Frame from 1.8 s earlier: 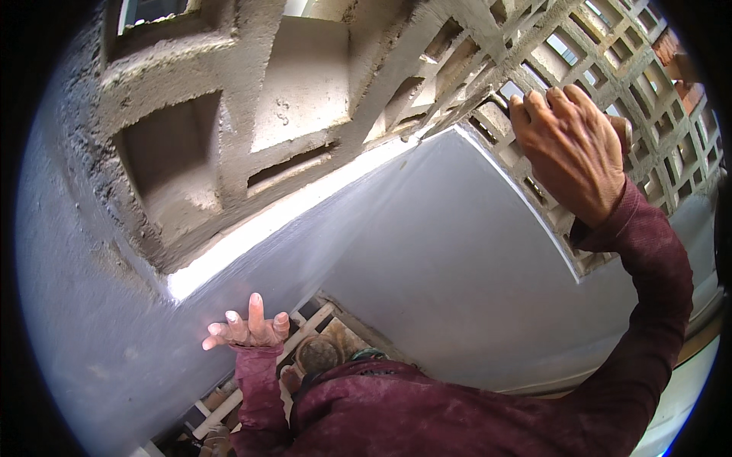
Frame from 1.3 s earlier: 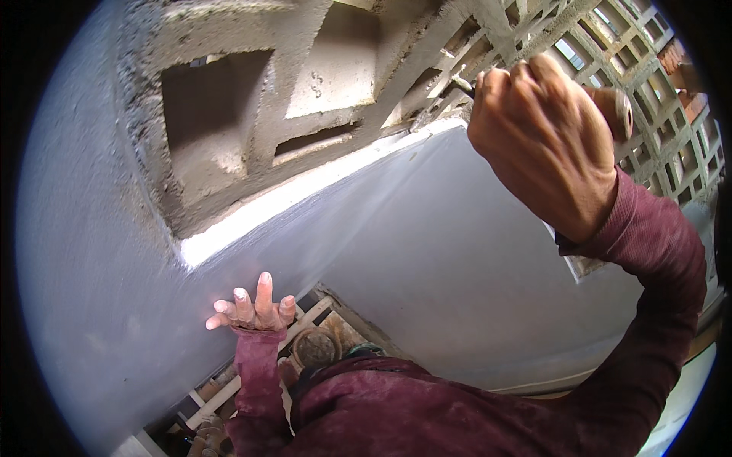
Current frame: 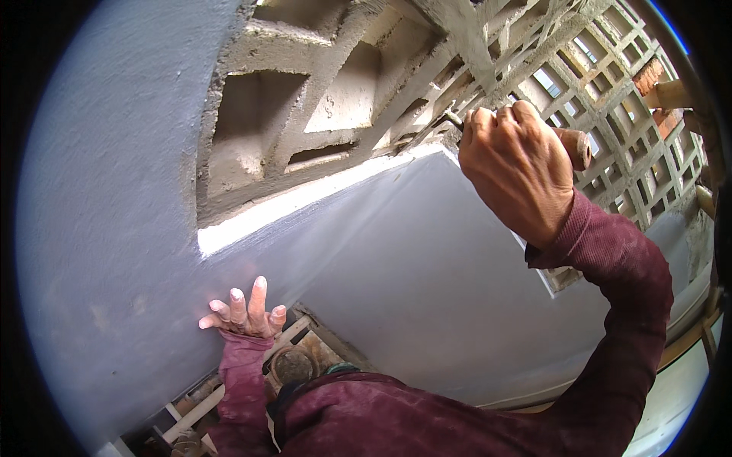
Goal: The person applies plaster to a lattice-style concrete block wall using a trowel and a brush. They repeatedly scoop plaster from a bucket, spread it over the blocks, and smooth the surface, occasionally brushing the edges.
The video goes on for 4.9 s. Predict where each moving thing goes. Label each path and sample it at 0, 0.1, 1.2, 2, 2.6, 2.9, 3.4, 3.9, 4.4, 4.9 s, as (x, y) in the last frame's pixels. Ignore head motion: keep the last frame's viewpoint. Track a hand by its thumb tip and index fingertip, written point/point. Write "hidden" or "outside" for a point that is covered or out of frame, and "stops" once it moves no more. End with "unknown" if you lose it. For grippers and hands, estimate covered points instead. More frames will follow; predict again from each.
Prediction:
steel trowel with wooden handle: (446, 118) (441, 113) (384, 350) (316, 375) (305, 383) (304, 384) (301, 386) (302, 386) (319, 383) (430, 276)
right hand: (492, 147)/(497, 142) (488, 147)/(491, 139) (393, 368)/(402, 368) (335, 383)/(332, 376) (322, 381)/(312, 375) (320, 383)/(312, 377) (320, 385)/(309, 377) (321, 391)/(314, 383) (332, 396)/(335, 391) (440, 306)/(445, 300)

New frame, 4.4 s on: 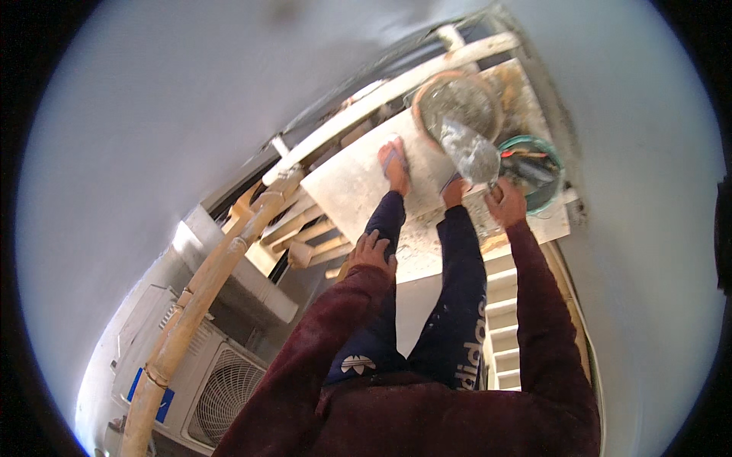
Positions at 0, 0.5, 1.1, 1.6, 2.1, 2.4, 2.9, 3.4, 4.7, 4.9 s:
left hand: (392, 259)/(385, 241) (124, 264)/(89, 283) unknown

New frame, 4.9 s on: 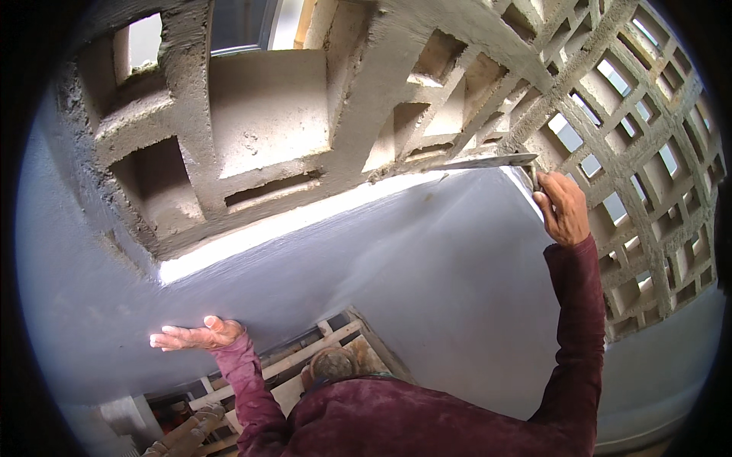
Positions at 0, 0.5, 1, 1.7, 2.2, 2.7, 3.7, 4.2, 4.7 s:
steel trowel with wooden handle: (511, 161) (471, 150) (467, 155) (479, 150) (478, 135) (475, 135) (499, 132) (476, 131) (516, 144)
right hand: (536, 195)/(539, 179) (503, 184)/(505, 164) (502, 187)/(504, 171) (526, 185)/(528, 164) (524, 158)/(529, 147) (536, 162)/(543, 145) (540, 150)/(543, 139) (521, 158)/(522, 140) (555, 169)/(558, 155)

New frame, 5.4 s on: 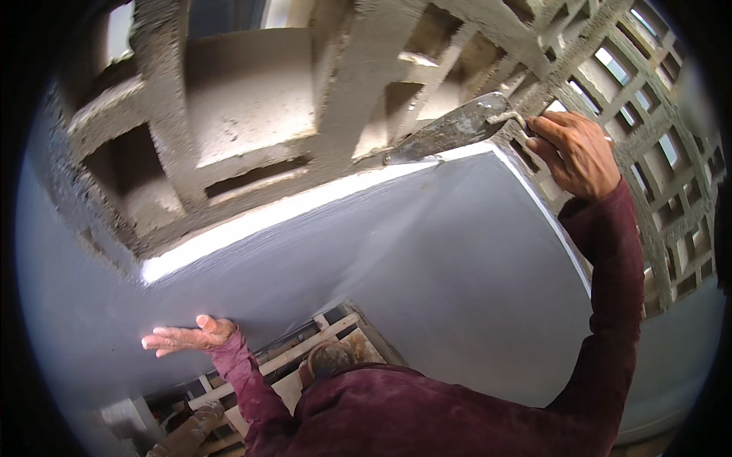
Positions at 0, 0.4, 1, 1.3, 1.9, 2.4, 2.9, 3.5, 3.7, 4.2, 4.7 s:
steel trowel with wooden handle: (482, 119) (508, 119) (488, 191) (460, 205) (533, 168) (502, 127) (506, 115) (491, 115) (515, 114) (492, 121) (533, 128)
right hand: (532, 144)/(539, 132) (550, 136)/(555, 130) (522, 242)/(525, 233) (497, 255)/(501, 246) (568, 210)/(575, 195) (542, 150)/(546, 138) (545, 138)/(548, 129) (531, 136)/(533, 124) (553, 139)/(554, 128) (532, 142)/(533, 128) (581, 152)/(575, 127)

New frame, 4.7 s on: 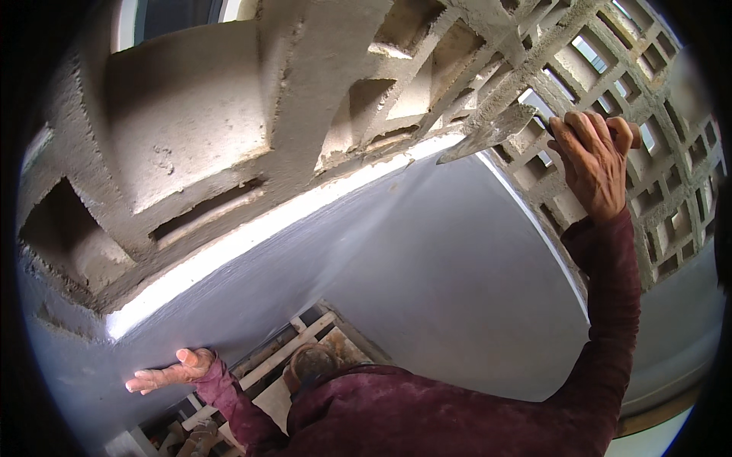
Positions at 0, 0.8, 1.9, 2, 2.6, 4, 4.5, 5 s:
steel trowel with wooden handle: (511, 121) (470, 85) (466, 74) (465, 71) (405, 51) (416, 394) (385, 394) (371, 402)
right hand: (562, 145)/(556, 121) (547, 124)/(521, 70) (542, 105)/(500, 49) (543, 105)/(503, 48) (508, 85)/outside (406, 397)/(404, 393) (378, 398)/(379, 396) (362, 410)/(361, 409)

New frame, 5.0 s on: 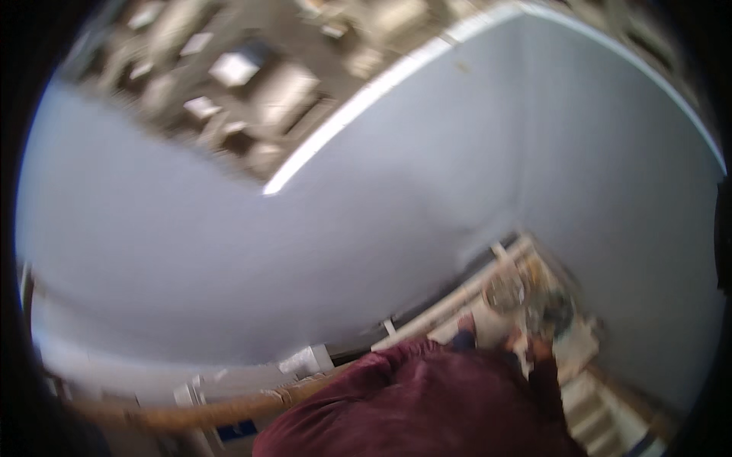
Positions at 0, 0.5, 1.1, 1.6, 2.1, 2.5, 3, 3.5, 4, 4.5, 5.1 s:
steel trowel with wooden handle: (536, 320) (525, 323) (512, 302) stops
flat wooden paint brush: hidden (545, 325) (545, 325) (546, 311) (536, 310) (537, 313) (541, 318) (514, 300) stops
left hand: (440, 350)/(438, 337) (437, 378)/(441, 364) (459, 375)/(457, 360) (457, 368)/(454, 356) (457, 365)/(454, 355) (458, 364)/(454, 355) (457, 367)/(454, 358) (466, 373)/(458, 366) (474, 371)/(464, 369) stops
right hand: (530, 331)/(531, 330) (511, 346)/(516, 345) (502, 328)/(505, 323) (538, 304)/(540, 308) (526, 317)/(527, 323) (526, 324)/(530, 329) (529, 332)/(533, 334) (524, 313)/(526, 311) (529, 310)/(532, 309) (527, 312)/(527, 306) (523, 309)/(526, 307)

